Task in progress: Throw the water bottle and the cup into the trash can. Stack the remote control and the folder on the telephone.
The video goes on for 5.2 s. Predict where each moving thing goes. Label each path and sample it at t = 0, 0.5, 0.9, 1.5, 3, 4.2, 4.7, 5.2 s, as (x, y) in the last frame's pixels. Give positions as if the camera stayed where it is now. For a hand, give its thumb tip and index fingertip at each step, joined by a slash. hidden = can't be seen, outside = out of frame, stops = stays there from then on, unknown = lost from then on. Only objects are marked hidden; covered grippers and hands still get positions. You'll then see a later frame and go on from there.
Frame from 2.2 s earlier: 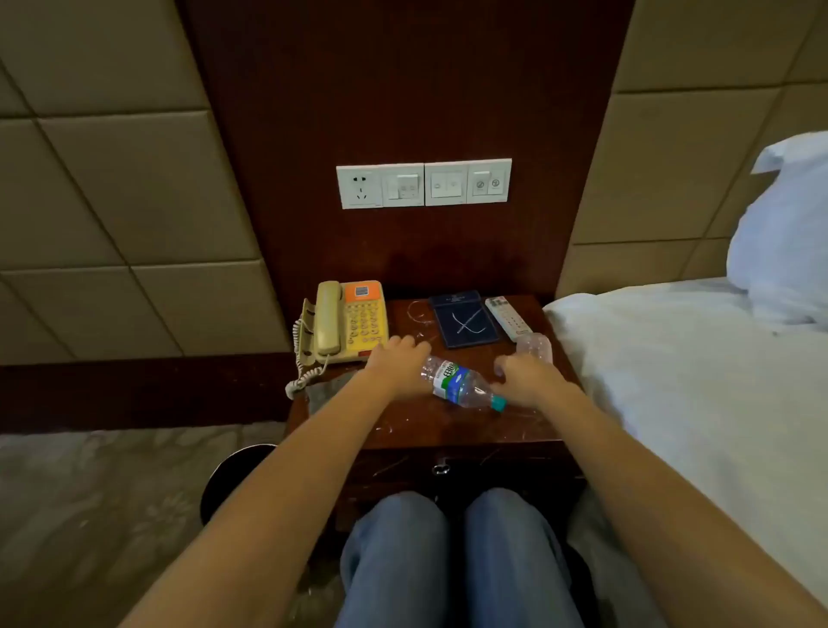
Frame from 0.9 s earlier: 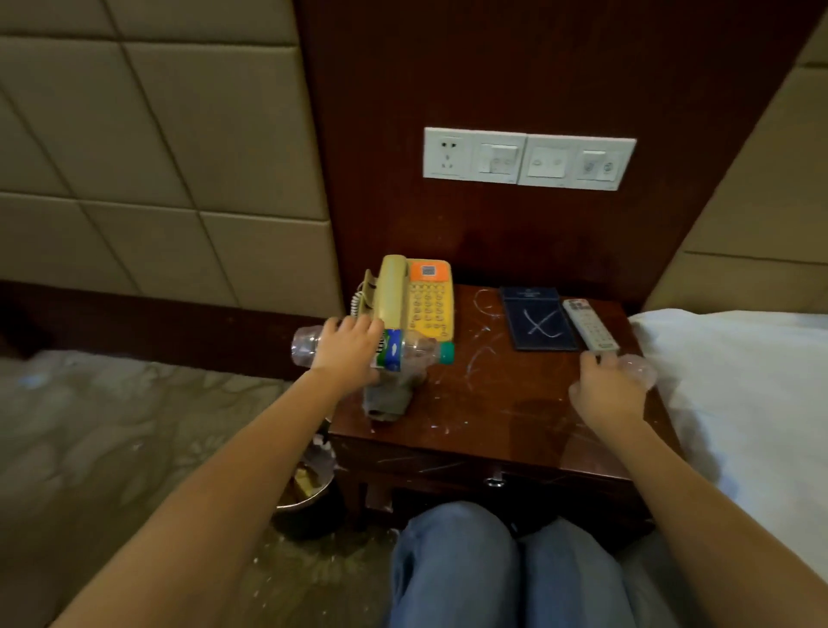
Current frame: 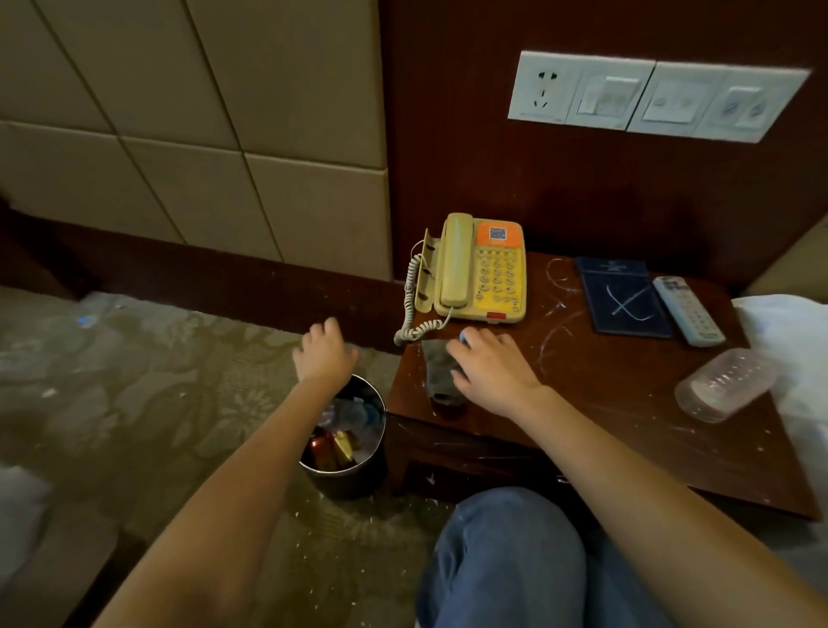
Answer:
translucent plastic cup: (726, 385) (726, 385) (724, 376) (585, 341) hidden hidden hidden hidden
white remote control: (688, 311) (688, 311) (688, 311) (688, 311) (688, 311) (625, 283) (617, 297) (585, 270)
dark blue folder: (624, 298) (624, 298) (624, 298) (624, 298) (624, 298) (622, 302) (615, 307) (584, 281)
gray rag: (442, 373) (442, 373) (442, 373) (442, 373) (557, 397) stops
left hand: (354, 346)/(330, 320) (610, 351)/(595, 316) (731, 409)/(685, 348) (583, 357)/(560, 314) (501, 318)/(485, 298) (605, 287)/(595, 291) (587, 289)/(573, 291) (541, 272)/(548, 273)
right hand: (449, 364)/(446, 342) (634, 368)/(632, 345) (758, 399)/(736, 340) (602, 363)/(601, 304) (542, 381)/(544, 363) (625, 306)/(649, 283) (652, 315)/(655, 313) (617, 292)/(613, 291)

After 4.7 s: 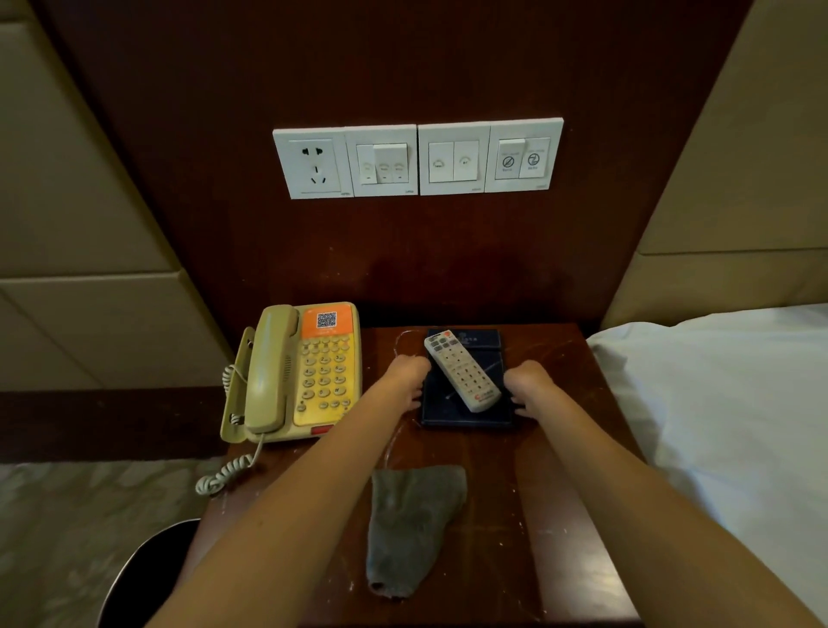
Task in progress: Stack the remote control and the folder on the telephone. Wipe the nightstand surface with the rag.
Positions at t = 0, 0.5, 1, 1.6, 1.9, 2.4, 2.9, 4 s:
white remote control: (462, 370) (402, 359) (338, 358) (296, 359) stops
dark blue folder: (466, 379) (409, 368) (348, 362) (328, 368) (324, 365) (306, 357) stops
gray rag: (411, 526) (411, 526) (411, 526) (411, 526) (411, 526) (411, 526) (411, 526) (410, 554)
yellow corded telephone: (295, 370) (295, 370) (295, 370) (295, 370) (290, 371) (278, 361) (260, 359) (266, 366)
left hand: (428, 368)/(420, 369) (358, 368)/(359, 372) (325, 350)/(326, 355) (293, 432)/(220, 381) (289, 435)/(243, 387) (268, 424)/(228, 385) (291, 407)/(243, 368) (416, 533)/(409, 567)
right hand: (507, 378)/(515, 372) (458, 367)/(459, 363) (396, 363)/(395, 361) (363, 376)/(358, 366) (363, 373)/(355, 364) (342, 357)/(336, 355) (361, 397)/(370, 404) (426, 582)/(423, 542)

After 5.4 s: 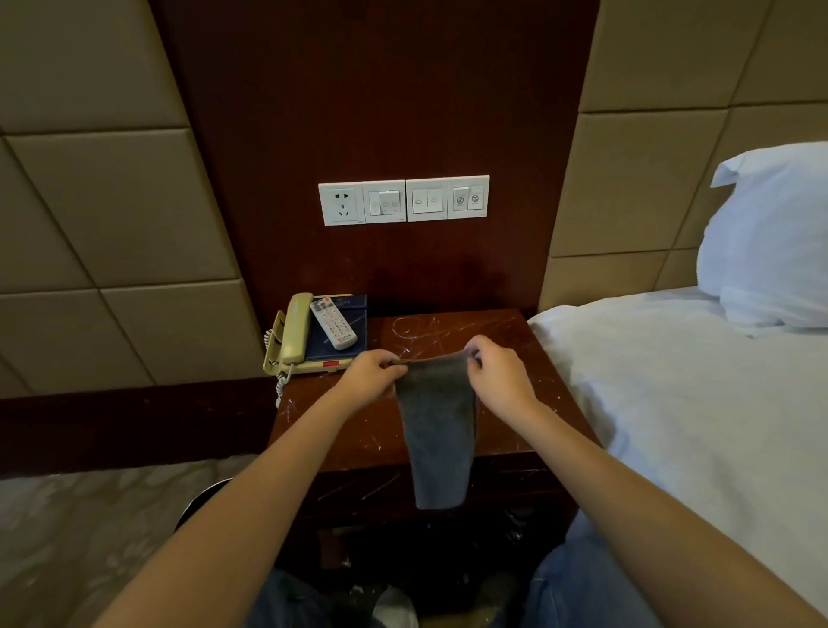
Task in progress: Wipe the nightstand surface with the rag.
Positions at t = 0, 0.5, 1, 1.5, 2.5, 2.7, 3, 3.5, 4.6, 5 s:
gray rag: (437, 425) (436, 432) (435, 420) (436, 409) (429, 444) (380, 444) (333, 452) (533, 442) (476, 443) (423, 437)
left hand: (403, 365)/(407, 369) (415, 436)/(411, 441) (435, 446)/(429, 403) (435, 414)/(429, 386) (417, 461)/(421, 419) (369, 458)/(372, 421) (329, 462)/(327, 424) (526, 450)/(524, 416) (469, 457)/(466, 416) (413, 445)/(413, 410)
right hand: (468, 354)/(462, 350) (468, 426)/(467, 431) (432, 445)/(438, 403) (435, 417)/(435, 388) (422, 452)/(428, 422) (371, 450)/(380, 422) (331, 462)/(336, 433) (536, 448)/(533, 424) (476, 462)/(471, 421) (424, 448)/(422, 413)

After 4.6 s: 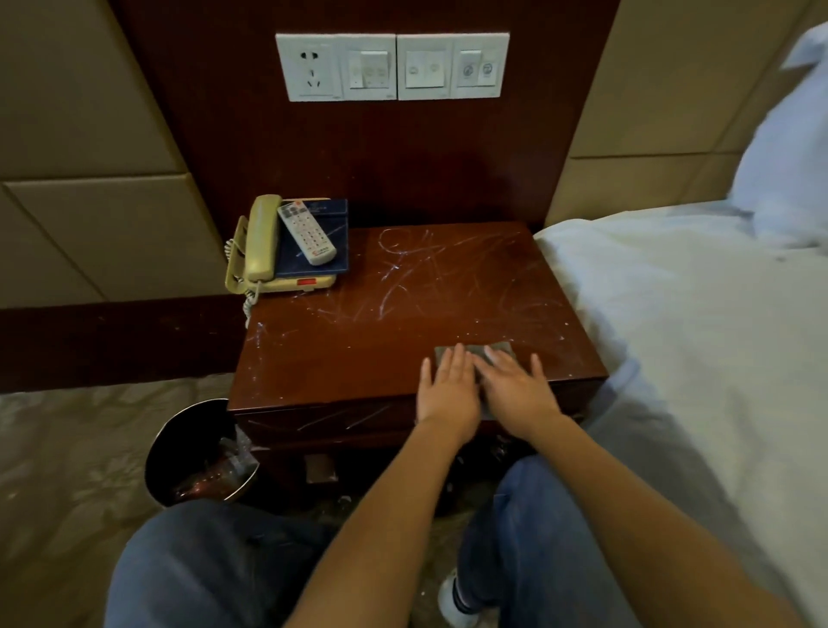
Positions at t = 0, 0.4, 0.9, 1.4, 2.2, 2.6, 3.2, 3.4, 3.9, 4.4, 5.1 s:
gray rag: (475, 372) (415, 365) (303, 376) (464, 359) (312, 375) (443, 355) (276, 365) (305, 361) (464, 340) (348, 321) (427, 319)
left hand: (467, 388)/(465, 343) (405, 374)/(406, 337) (300, 384)/(291, 346) (456, 371)/(451, 337) (309, 382)/(296, 348) (440, 369)/(429, 336) (266, 375)/(262, 343) (302, 358)/(298, 329) (461, 337)/(455, 312) (344, 321)/(344, 294) (414, 324)/(416, 289)
right hand: (474, 393)/(471, 348) (417, 378)/(415, 339) (305, 381)/(299, 353) (456, 375)/(460, 337) (310, 396)/(307, 349) (443, 369)/(443, 336) (264, 377)/(274, 339) (295, 392)/(304, 339) (462, 359)/(465, 316) (345, 324)/(348, 296) (432, 327)/(415, 298)

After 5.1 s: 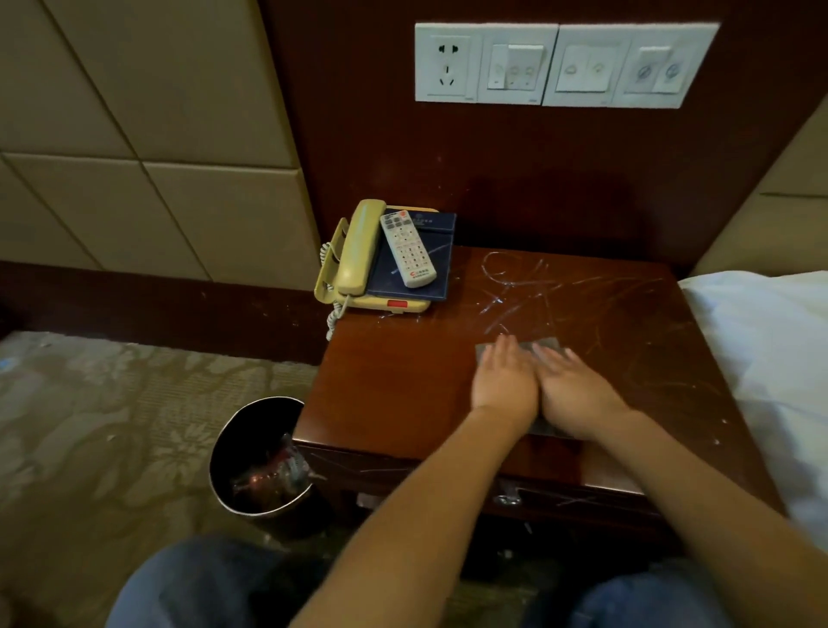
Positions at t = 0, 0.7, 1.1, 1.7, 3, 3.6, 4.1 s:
gray rag: (529, 374) (390, 357) (338, 362) (333, 437) (326, 404) (480, 389) (354, 346)
left hand: (513, 378)/(521, 334) (382, 374)/(386, 321) (326, 388)/(332, 341) (335, 462)/(332, 403) (331, 433)/(324, 375) (469, 406)/(476, 356) (345, 349)/(346, 314)
right hand: (534, 386)/(518, 344) (361, 345)/(391, 325) (300, 363)/(330, 341) (329, 438)/(339, 411) (321, 401)/(325, 376) (480, 381)/(482, 357) (348, 334)/(355, 314)

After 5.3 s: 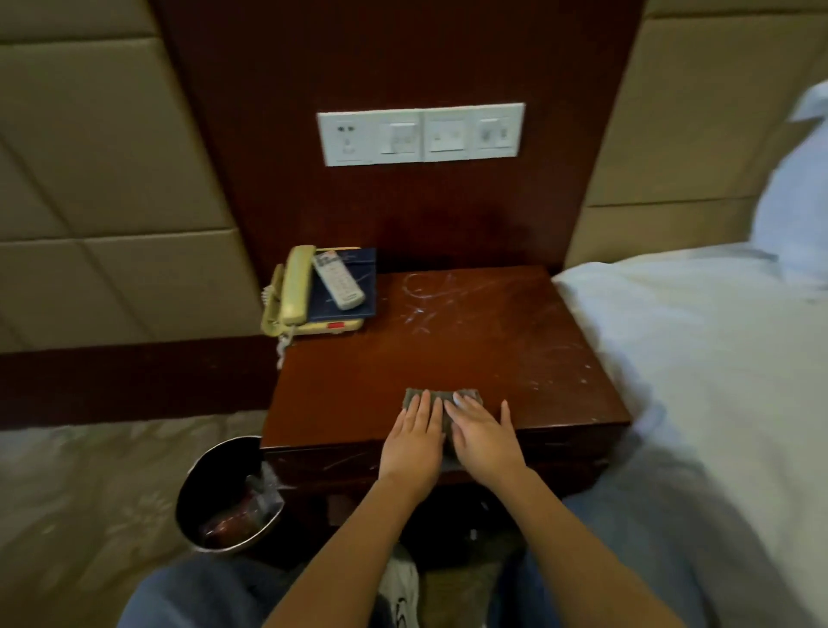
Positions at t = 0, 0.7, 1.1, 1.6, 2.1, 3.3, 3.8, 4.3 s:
gray rag: (444, 416) (564, 405) (571, 368) (558, 321) (565, 364) (511, 416) (611, 406) (604, 408)
left hand: (440, 436)/(438, 389) (567, 442)/(560, 380) (563, 376)/(567, 338) (555, 323)/(553, 297) (561, 370)/(557, 339) (512, 439)/(505, 394) (608, 429)/(607, 382) (600, 428)/(595, 387)
right hand: (453, 419)/(443, 395) (562, 408)/(570, 382) (572, 366)/(579, 343) (560, 316)/(565, 300) (566, 367)/(573, 342) (509, 435)/(514, 390) (608, 422)/(615, 383) (597, 421)/(601, 383)

